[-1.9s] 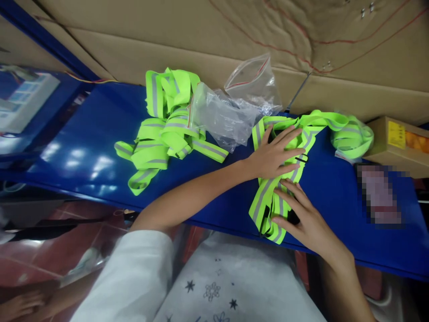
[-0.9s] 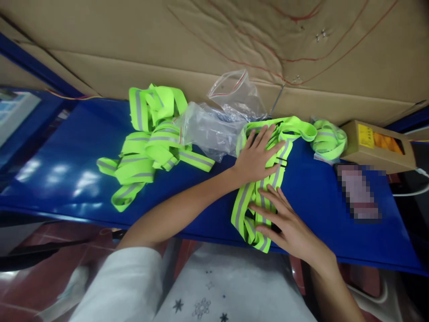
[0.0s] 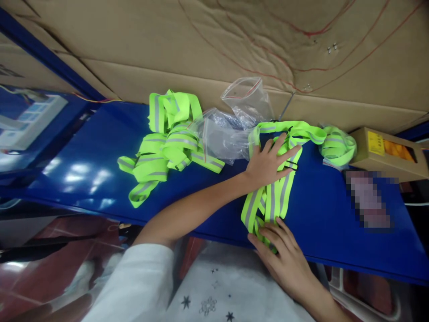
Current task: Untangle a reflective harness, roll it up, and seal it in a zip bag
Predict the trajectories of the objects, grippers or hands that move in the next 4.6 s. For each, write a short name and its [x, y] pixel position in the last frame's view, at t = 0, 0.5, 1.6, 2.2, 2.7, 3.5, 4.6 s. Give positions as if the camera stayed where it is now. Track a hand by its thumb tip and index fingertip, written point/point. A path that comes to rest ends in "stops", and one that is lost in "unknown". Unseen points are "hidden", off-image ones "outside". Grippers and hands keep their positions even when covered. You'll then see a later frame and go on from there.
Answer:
neon green reflective harness: [273, 179] [275, 177] [280, 191] [275, 186] [282, 184] [279, 183] [282, 185]
left hand: [291, 168]/[297, 146] [291, 173]/[292, 149] [258, 145]/[245, 140] [276, 142]/[272, 137] [248, 209]/[259, 205] [269, 264]/[271, 230] [269, 258]/[271, 238]
right hand: [265, 248]/[249, 237] [265, 249]/[252, 237] [307, 194]/[302, 175] [279, 142]/[277, 142] [313, 237]/[304, 221] [281, 260]/[277, 234] [285, 256]/[273, 239]

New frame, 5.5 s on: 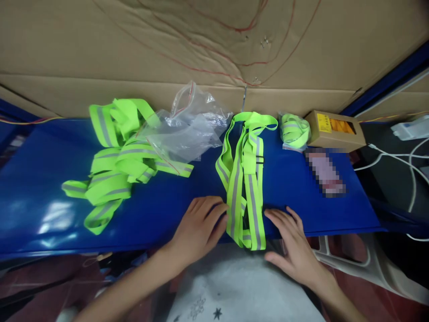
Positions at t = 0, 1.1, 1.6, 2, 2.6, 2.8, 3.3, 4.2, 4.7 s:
neon green reflective harness: [247, 177] [248, 175] [251, 169] [251, 169] [252, 169] [251, 171] [252, 176] [255, 177] [257, 174]
left hand: [226, 217]/[230, 209] [239, 228]/[246, 225] [247, 228]/[248, 221] [237, 207]/[240, 184] [248, 166]/[244, 150] [258, 158]/[246, 138] [262, 160]/[265, 147] [269, 166]/[270, 152] [269, 170]/[269, 155]
right hand: [261, 254]/[262, 215] [262, 220]/[264, 203] [251, 240]/[263, 201] [254, 231]/[262, 203] [247, 227]/[243, 206] [243, 232]/[241, 207] [244, 240]/[240, 216] [258, 241]/[249, 226] [265, 205]/[263, 203]

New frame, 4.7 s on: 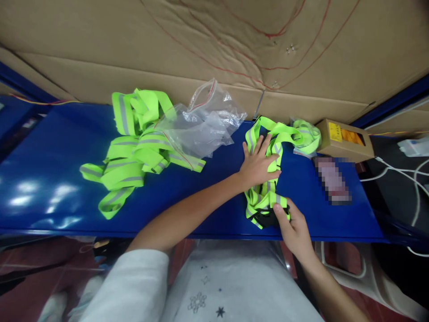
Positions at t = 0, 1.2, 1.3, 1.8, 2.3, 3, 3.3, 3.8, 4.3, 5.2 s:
neon green reflective harness: [265, 175] [266, 162] [265, 163] [265, 164] [264, 163] [266, 175] [264, 175] [261, 187] [262, 183] [260, 176]
left hand: [278, 173]/[278, 158] [277, 167]/[275, 155] [276, 168]/[275, 157] [274, 168]/[273, 162] [273, 163]/[272, 162] [274, 168]/[282, 160] [270, 162]/[282, 153] [271, 160]/[286, 154] [279, 155]/[282, 148] [272, 149]/[277, 143]
right hand: [274, 205]/[271, 204] [265, 212]/[260, 200] [266, 209]/[262, 202] [260, 191]/[256, 186] [249, 210]/[254, 183] [254, 198]/[252, 192] [254, 193]/[254, 190] [252, 201]/[254, 196] [254, 197]/[256, 190] [242, 197]/[249, 188]

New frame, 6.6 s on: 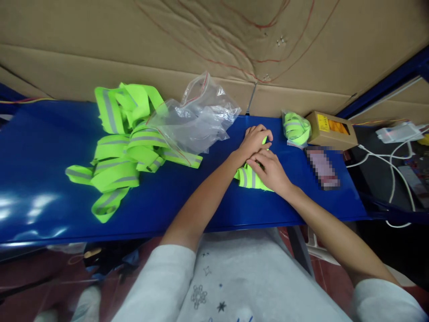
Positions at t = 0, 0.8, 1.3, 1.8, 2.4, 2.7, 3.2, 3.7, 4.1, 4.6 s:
neon green reflective harness: [252, 170] [250, 160] [252, 157] [247, 163] [254, 163] [253, 161] [253, 169] [253, 173] [254, 172] [247, 160]
left hand: [268, 143]/[270, 141] [263, 142]/[267, 142] [262, 141]/[267, 141] [263, 143]/[267, 145] [265, 129]/[266, 128] [253, 132]/[252, 134] [250, 169]/[243, 154] [254, 176]/[247, 164] [258, 172]/[242, 164] [244, 159]/[228, 151]
right hand: [247, 160]/[250, 166] [243, 178]/[240, 164] [243, 176]/[246, 161] [240, 171]/[246, 165] [242, 155]/[248, 158] [242, 153]/[243, 148] [245, 156]/[244, 151] [248, 161]/[247, 153] [246, 160]/[248, 150] [257, 164]/[244, 146]

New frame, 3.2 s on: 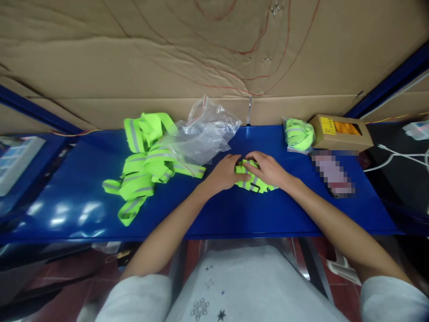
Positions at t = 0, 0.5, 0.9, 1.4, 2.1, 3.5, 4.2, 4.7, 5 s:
neon green reflective harness: [253, 177] [251, 181] [252, 181] [243, 169] [246, 173] [261, 158] [250, 170] [250, 165] [255, 157]
clear plastic zip bag: [196, 146] [196, 146] [196, 146] [196, 146] [196, 146] [199, 146] [228, 135] [219, 155] [224, 143]
left hand: [250, 177]/[244, 162] [252, 184]/[246, 173] [254, 180]/[240, 173] [239, 169]/[226, 161] [244, 173]/[236, 166] [176, 154]/[192, 149] [232, 160]/[230, 160] [227, 171]/[231, 166] [225, 166]/[228, 164]
right hand: [243, 165]/[244, 160] [245, 170]/[245, 162] [242, 169]/[245, 159] [251, 173]/[242, 156] [251, 180]/[241, 163] [258, 159]/[265, 152] [245, 171]/[247, 165] [246, 168]/[252, 159] [250, 159]/[258, 152]

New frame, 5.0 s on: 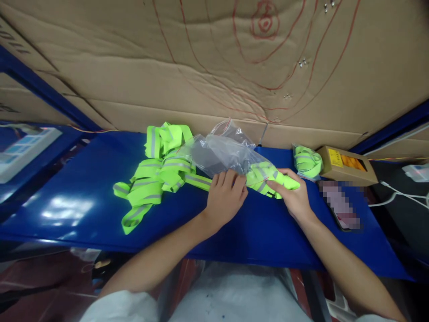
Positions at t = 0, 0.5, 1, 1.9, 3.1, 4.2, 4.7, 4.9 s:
neon green reflective harness: [269, 180] [262, 181] [267, 183] [258, 186] [260, 179] [261, 178] [257, 176] [258, 175]
clear plastic zip bag: [238, 161] [228, 173] [231, 171] [233, 171] [234, 160] [243, 156] [244, 159] [249, 159]
left hand: [240, 184]/[242, 183] [250, 192]/[250, 193] [256, 192]/[254, 193] [239, 184]/[238, 187] [257, 191]/[248, 191] [252, 189]/[261, 173] [252, 192]/[264, 184] [254, 193]/[265, 186]
right hand: [266, 181]/[272, 175] [266, 175]/[261, 174] [262, 193]/[267, 176] [260, 195]/[253, 182] [259, 180]/[268, 171] [261, 181]/[263, 172] [261, 183]/[267, 179] [260, 186]/[269, 179]

